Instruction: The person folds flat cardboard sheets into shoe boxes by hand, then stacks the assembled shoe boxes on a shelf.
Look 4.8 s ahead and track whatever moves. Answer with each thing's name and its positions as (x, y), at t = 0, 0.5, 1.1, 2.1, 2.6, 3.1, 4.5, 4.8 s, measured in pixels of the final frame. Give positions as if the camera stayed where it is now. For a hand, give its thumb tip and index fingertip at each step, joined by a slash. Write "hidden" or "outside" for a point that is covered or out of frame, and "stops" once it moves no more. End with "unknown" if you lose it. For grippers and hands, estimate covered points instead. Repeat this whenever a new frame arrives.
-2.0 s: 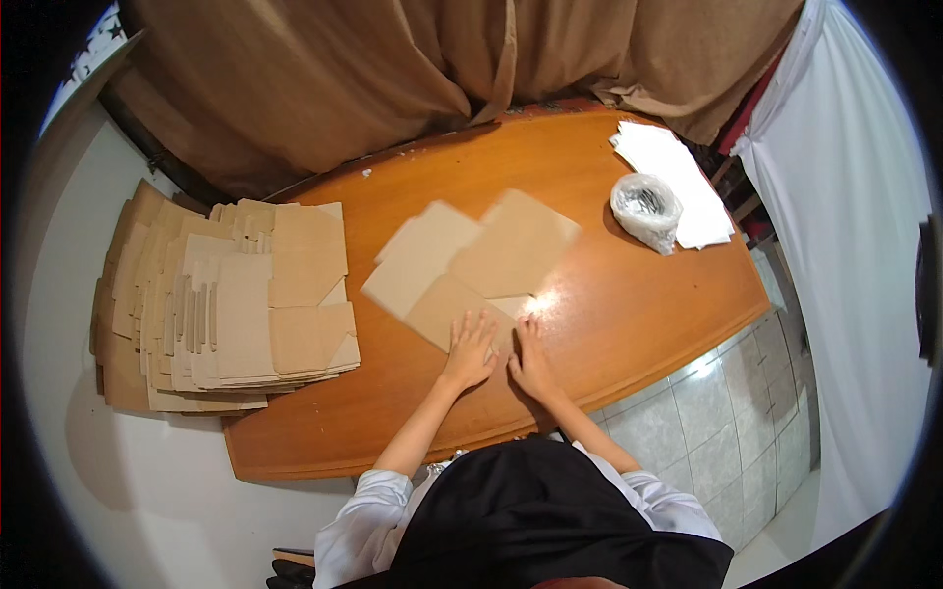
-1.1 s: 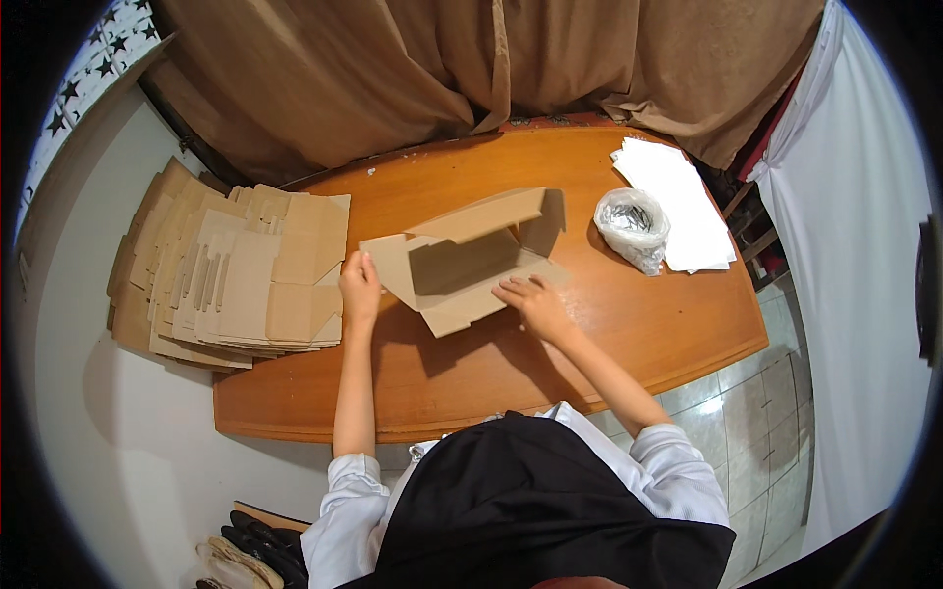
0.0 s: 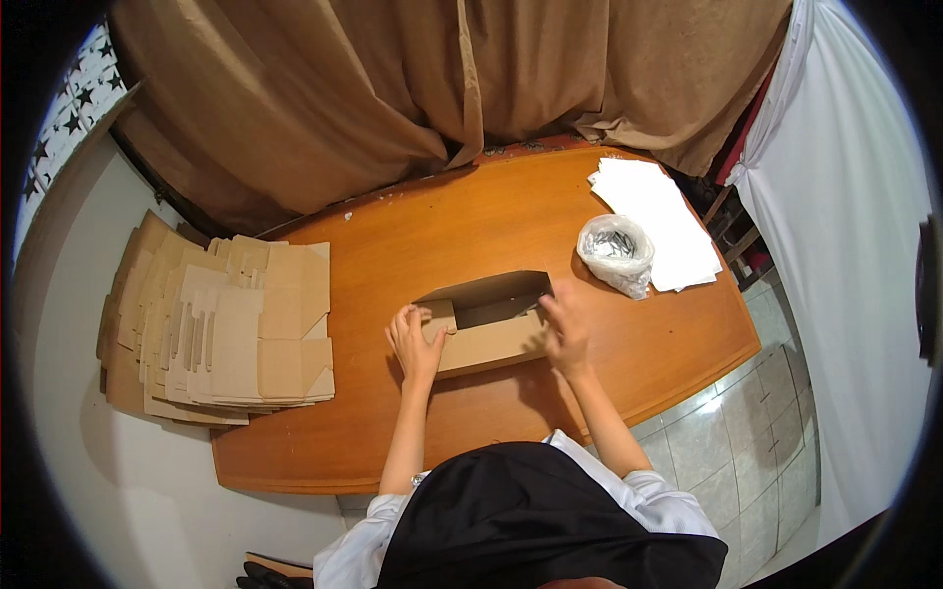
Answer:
brown cardboard shoe box: (483, 324) (480, 317) (488, 327) (488, 330) (501, 336) (516, 311) (519, 296) (525, 299)
left hand: (446, 334)/(431, 317) (454, 331)/(432, 300) (418, 300)/(417, 302) (431, 305)/(411, 297) (430, 313)/(418, 315) (463, 394)/(443, 363) (458, 384)/(434, 356) (457, 386)/(436, 348)
right hand: (550, 320)/(546, 298) (521, 317)/(546, 261) (538, 281)/(545, 274) (523, 291)/(532, 278) (564, 283)/(559, 279) (571, 365)/(585, 345) (650, 263)/(656, 254) (679, 240)/(676, 235)

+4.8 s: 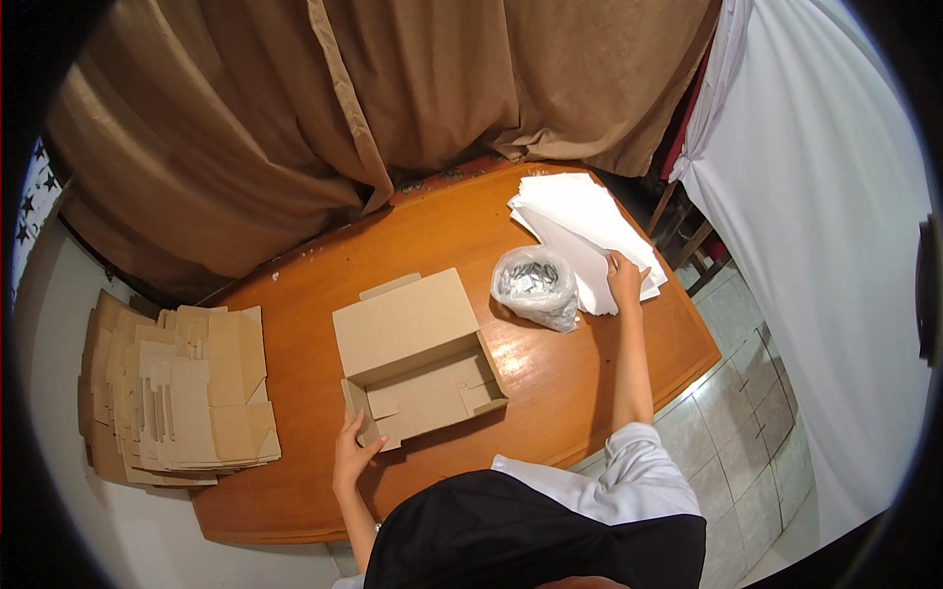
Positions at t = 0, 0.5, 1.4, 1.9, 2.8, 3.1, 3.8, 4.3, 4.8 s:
brown cardboard shoe box: (418, 362) (420, 389) stops
white tissue paper sheet: (578, 247) (478, 316) (398, 351) (417, 362) (434, 368) (438, 373) (431, 411) stops
left hand: (385, 440)/(360, 405) (452, 361)/(473, 344) (337, 390)/(290, 329) (370, 382)/(346, 353) (428, 417)/(432, 390) (434, 424)/(432, 394) unknown
right hand: (608, 258)/(606, 252) (504, 393)/(475, 384) (454, 351)/(448, 342) (455, 353)/(467, 339) (445, 404)/(434, 382) (456, 411)/(442, 391) (460, 446)/(433, 418) (490, 428)/(468, 385) (480, 433)/(461, 398)

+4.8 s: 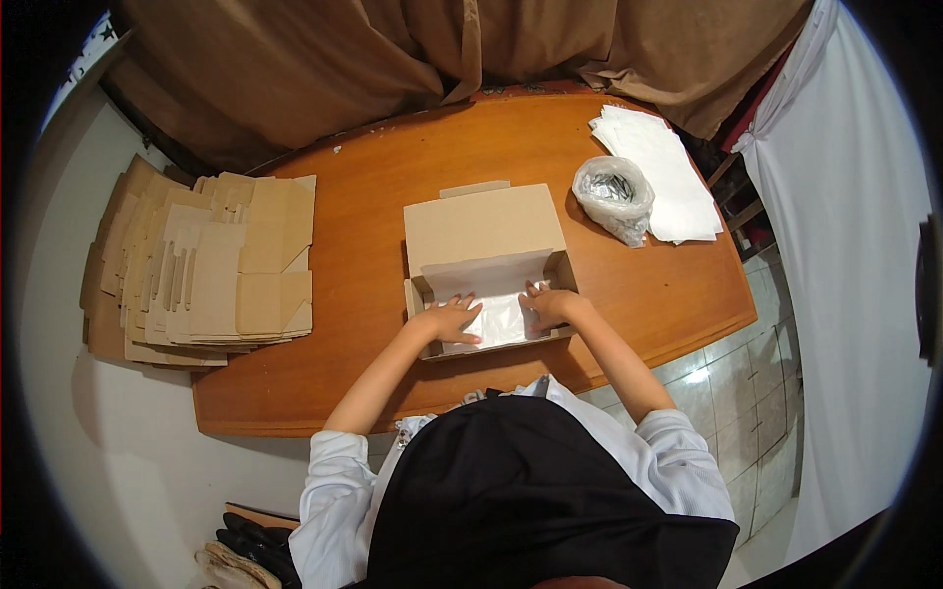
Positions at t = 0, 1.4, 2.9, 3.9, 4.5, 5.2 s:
small silica gel packet: hidden hidden hidden hidden (563, 246) (504, 315)
left hand: (475, 351)/(480, 305) (465, 337)/(471, 319) (499, 360)/(509, 350) unknown
right hand: (532, 335)/(516, 297) (526, 328)/(517, 317) (523, 346)/(514, 321) (593, 198)/(604, 192) (566, 245)/(563, 239) (551, 311)/(566, 275)

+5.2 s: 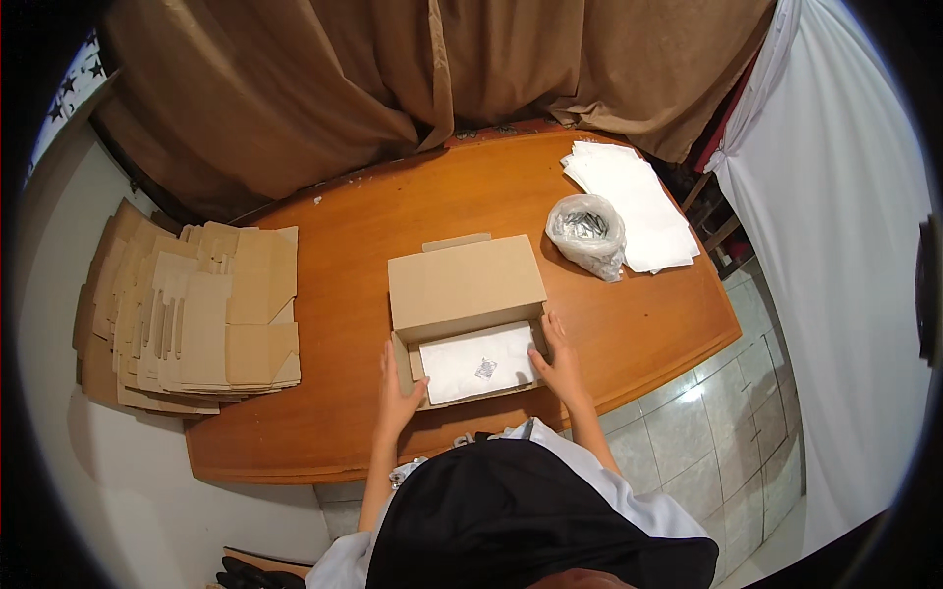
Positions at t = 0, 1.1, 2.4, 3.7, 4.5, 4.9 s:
left hand: (428, 377)/(394, 338) (447, 395)/(418, 344) (423, 306)/(382, 292) (468, 391)/(454, 342) stops
right hand: (532, 353)/(545, 316) (529, 342)/(534, 311) (527, 340)/(533, 312) (504, 384)/(498, 341) stops

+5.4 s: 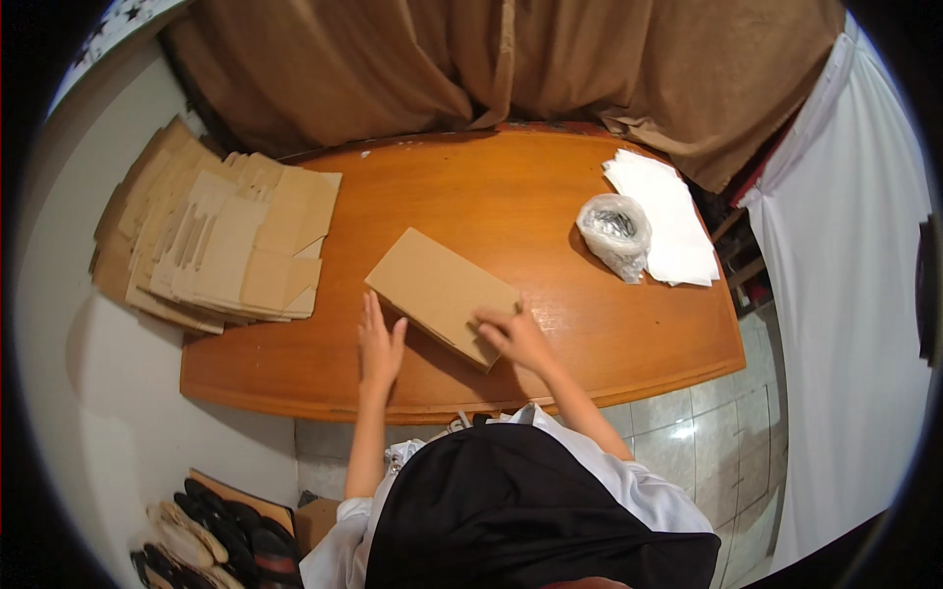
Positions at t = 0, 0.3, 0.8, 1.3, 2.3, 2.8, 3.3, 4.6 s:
brown cardboard shoe box: (446, 294) (448, 296) (427, 370) outside hidden hidden hidden hidden
left hand: (407, 322)/(379, 294) (495, 380)/(431, 347) (458, 426)/(416, 408) outside unknown
right hand: (486, 331)/(482, 309) (512, 308)/(512, 282) (492, 378)/(477, 348) outside unknown

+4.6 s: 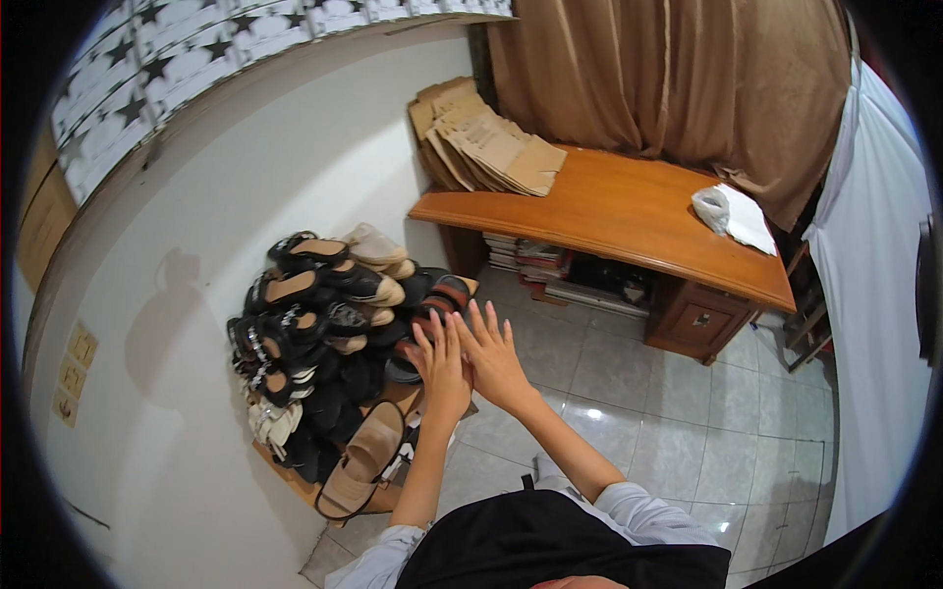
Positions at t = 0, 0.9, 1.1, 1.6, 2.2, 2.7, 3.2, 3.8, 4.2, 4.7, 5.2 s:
brown cardboard shoe box: (513, 155) (513, 155) (513, 155) (520, 163) (537, 167) (529, 176) (651, 200) (654, 194) (637, 175) (645, 186) (653, 190)
left hand: (466, 354)/(448, 316) (574, 251)/(564, 224) (565, 227)/(559, 203) (549, 204)/(543, 190) (566, 211)/(568, 197) (558, 211)/(553, 205) (614, 239)/(625, 231) (615, 199)/(617, 199) (587, 161)/(587, 164) (604, 177)/(600, 172) (615, 196)/(614, 183)
right hand: (466, 356)/(454, 316) (575, 250)/(571, 223) (570, 230)/(565, 208) (569, 225)/(573, 212) (575, 224)/(581, 213) (607, 238)/(610, 225) (636, 244)/(638, 229) (634, 242)/(631, 225) (659, 211)/(653, 203) (655, 210)/(656, 204) (653, 202)/(655, 209)

